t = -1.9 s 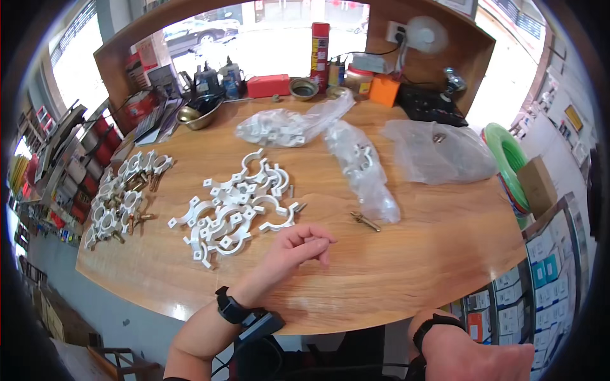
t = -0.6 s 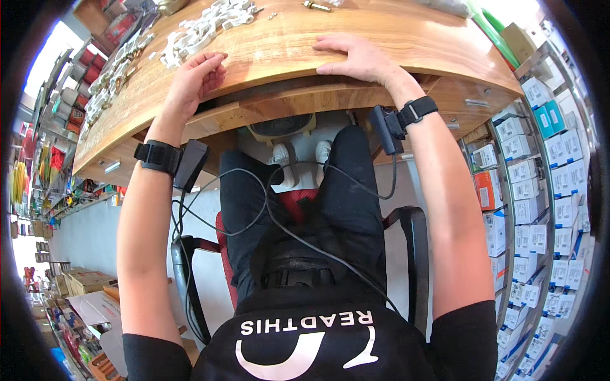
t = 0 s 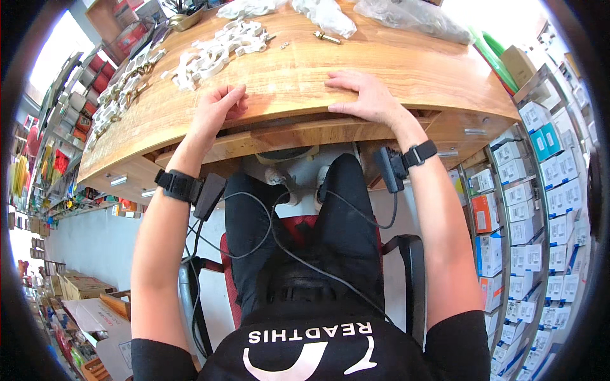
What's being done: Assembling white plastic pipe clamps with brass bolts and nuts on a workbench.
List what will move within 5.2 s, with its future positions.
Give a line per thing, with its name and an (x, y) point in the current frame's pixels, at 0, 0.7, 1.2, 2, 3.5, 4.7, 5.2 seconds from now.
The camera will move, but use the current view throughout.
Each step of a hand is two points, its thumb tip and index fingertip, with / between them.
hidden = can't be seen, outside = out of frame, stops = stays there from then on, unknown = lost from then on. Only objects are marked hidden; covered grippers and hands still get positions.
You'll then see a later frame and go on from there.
brass expansion bolt: (327, 37) (327, 37) (327, 37) (327, 37) (337, 32) (323, 18) (323, 18)
white clamp half with threaded boss: (255, 46) (255, 46) (255, 46) (255, 46) (255, 46) (261, 18) (268, 49)
left hand: (242, 87)/(245, 97) (276, 51)/(275, 64) (229, 7)/(232, 14) (228, 10)/(235, 14) (214, 13)/(217, 18) (251, 9)/(255, 6) (260, 12)/(280, 18)
right hand: (335, 107)/(333, 83) (275, 99)/(308, 88) (291, 21)/(299, 24) (345, 24)/(344, 11) (343, 40)/(349, 39) (256, 25)/(260, 14) (275, 41)/(270, 33)

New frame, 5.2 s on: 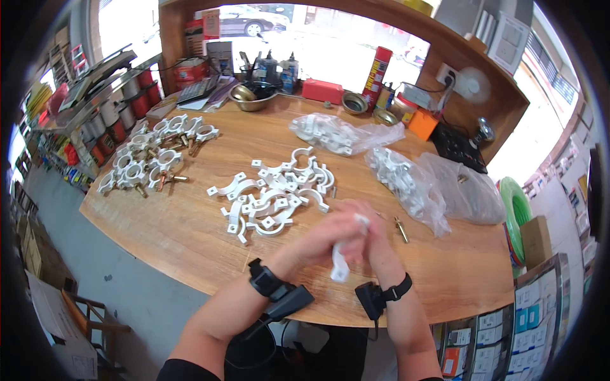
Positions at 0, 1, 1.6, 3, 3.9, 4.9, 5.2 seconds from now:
white clamp half with threaded boss: (343, 250) (323, 215) (336, 218) (333, 212) (291, 196) (324, 222) (336, 226)
plain white clamp half: (313, 194) (337, 190) (337, 208) (338, 209) (291, 192) (330, 218) (344, 220)
small silver screw: (344, 208) (344, 208) (344, 208) (344, 208) (344, 208) (357, 211) (364, 206)
left hand: (359, 218)/(374, 231) (319, 174)/(333, 177) (333, 201)/(342, 185) (334, 216)/(343, 198) (276, 165)/(294, 161) (318, 192)/(334, 193) (334, 206)/(344, 196)
right hand: (347, 222)/(345, 208) (354, 222)/(359, 222) (354, 225)/(362, 205) (349, 226)/(357, 210) (354, 202)/(354, 201) (367, 213)/(367, 202) (371, 208)/(364, 198)

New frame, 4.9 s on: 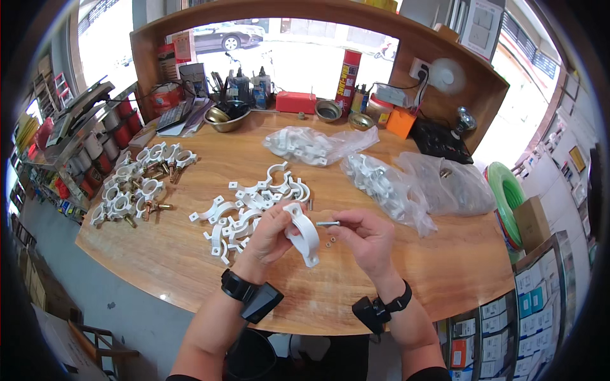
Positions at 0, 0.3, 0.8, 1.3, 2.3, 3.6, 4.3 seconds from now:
white clamp half with threaded boss: (296, 238) (309, 241) (321, 230) (307, 216) (305, 234) (306, 229) (314, 243)
plain white clamp half: (307, 231) (319, 233) (326, 227) (313, 215) (299, 232) (300, 231) (306, 241)
small silver screw: (328, 224) (333, 218) (325, 222) (314, 216) (306, 211) (307, 213) (320, 219)
small silver nut: (333, 239) (333, 239) (333, 239) (333, 239) (333, 239) (333, 239) (347, 228)
left hand: (283, 213)/(302, 209) (301, 224)/(311, 212) (320, 233)/(321, 216) (320, 227)/(319, 208) (301, 208)/(311, 213) (307, 204)/(312, 215) (316, 215)/(320, 222)
right hand: (334, 227)/(333, 216) (339, 221)/(332, 211) (337, 227)/(339, 217) (320, 234)/(323, 215) (367, 226)/(361, 220) (347, 256)/(346, 250) (344, 232)/(346, 225)

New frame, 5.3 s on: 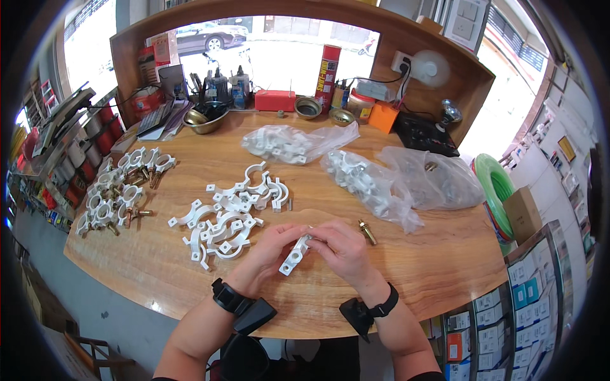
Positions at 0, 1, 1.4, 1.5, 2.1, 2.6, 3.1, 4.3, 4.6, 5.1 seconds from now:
white clamp half with threaded boss: (296, 255) (301, 258) (303, 259) (302, 259) (302, 259) (301, 258) (310, 260) (302, 258) stops
left hand: (302, 227)/(309, 233) (307, 229)/(313, 237) (309, 230)/(315, 237) (308, 230)/(314, 238) (307, 232)/(314, 238) (308, 230)/(313, 236) (312, 231)/(315, 235) (309, 233)/(318, 242) stops

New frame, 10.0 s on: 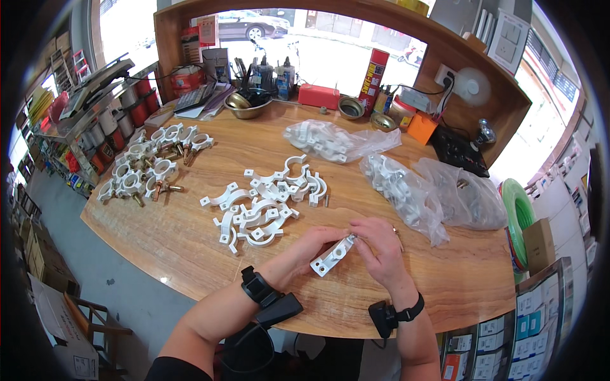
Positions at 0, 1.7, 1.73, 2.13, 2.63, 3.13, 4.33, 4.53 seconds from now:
white clamp half with threaded boss: (336, 254) (343, 254) (343, 253) (341, 254) (340, 258) (351, 258) (361, 254) (358, 253)
plain white clamp half: (330, 252) (339, 253) (338, 253) (335, 252) (331, 253) (343, 255) (353, 251) (351, 250)
small silver screw: (352, 237) (358, 234) (359, 233) (357, 234) (353, 235) (360, 236) (370, 233) (364, 230)
small silver nut: (353, 237) (360, 234) (361, 233) (358, 234) (355, 236) (362, 237) (374, 233) (365, 230)
left hand: (345, 230)/(350, 237) (349, 230)/(357, 238) (351, 231)/(359, 238) (351, 234)/(357, 241) (347, 233)/(352, 238) (355, 235)/(357, 245) (363, 228)/(363, 240) (360, 229)/(361, 239)
right hand: (356, 242)/(359, 231) (359, 240)/(361, 231) (361, 239)/(362, 230) (359, 238)/(363, 231) (355, 242)/(360, 234) (366, 243)/(364, 233) (380, 236)/(375, 229) (375, 237)/(368, 229)

